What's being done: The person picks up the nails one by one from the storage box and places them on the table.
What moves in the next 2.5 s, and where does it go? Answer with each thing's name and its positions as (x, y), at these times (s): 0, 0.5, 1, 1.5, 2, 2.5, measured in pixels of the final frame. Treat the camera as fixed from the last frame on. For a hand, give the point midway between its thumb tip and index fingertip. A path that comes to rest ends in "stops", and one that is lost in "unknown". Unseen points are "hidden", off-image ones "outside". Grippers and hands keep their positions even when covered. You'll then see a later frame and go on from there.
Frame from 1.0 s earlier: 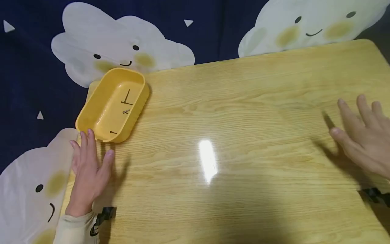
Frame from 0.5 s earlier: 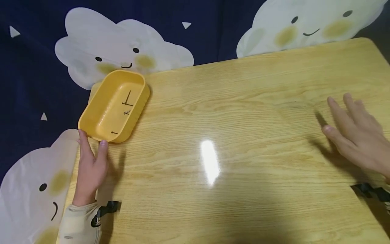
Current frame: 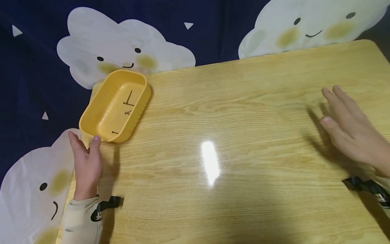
left hand: (83, 134) (83, 132) (90, 129) stops
right hand: (327, 105) (315, 99) (309, 91) (301, 84) (284, 77) (265, 72)

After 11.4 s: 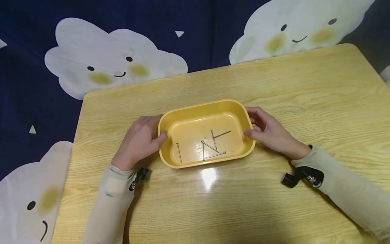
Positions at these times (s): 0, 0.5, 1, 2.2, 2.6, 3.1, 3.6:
left hand: (166, 123) (163, 131) stops
right hand: (244, 122) (244, 121) (244, 121) (243, 120) (246, 115) (248, 110) (244, 106)

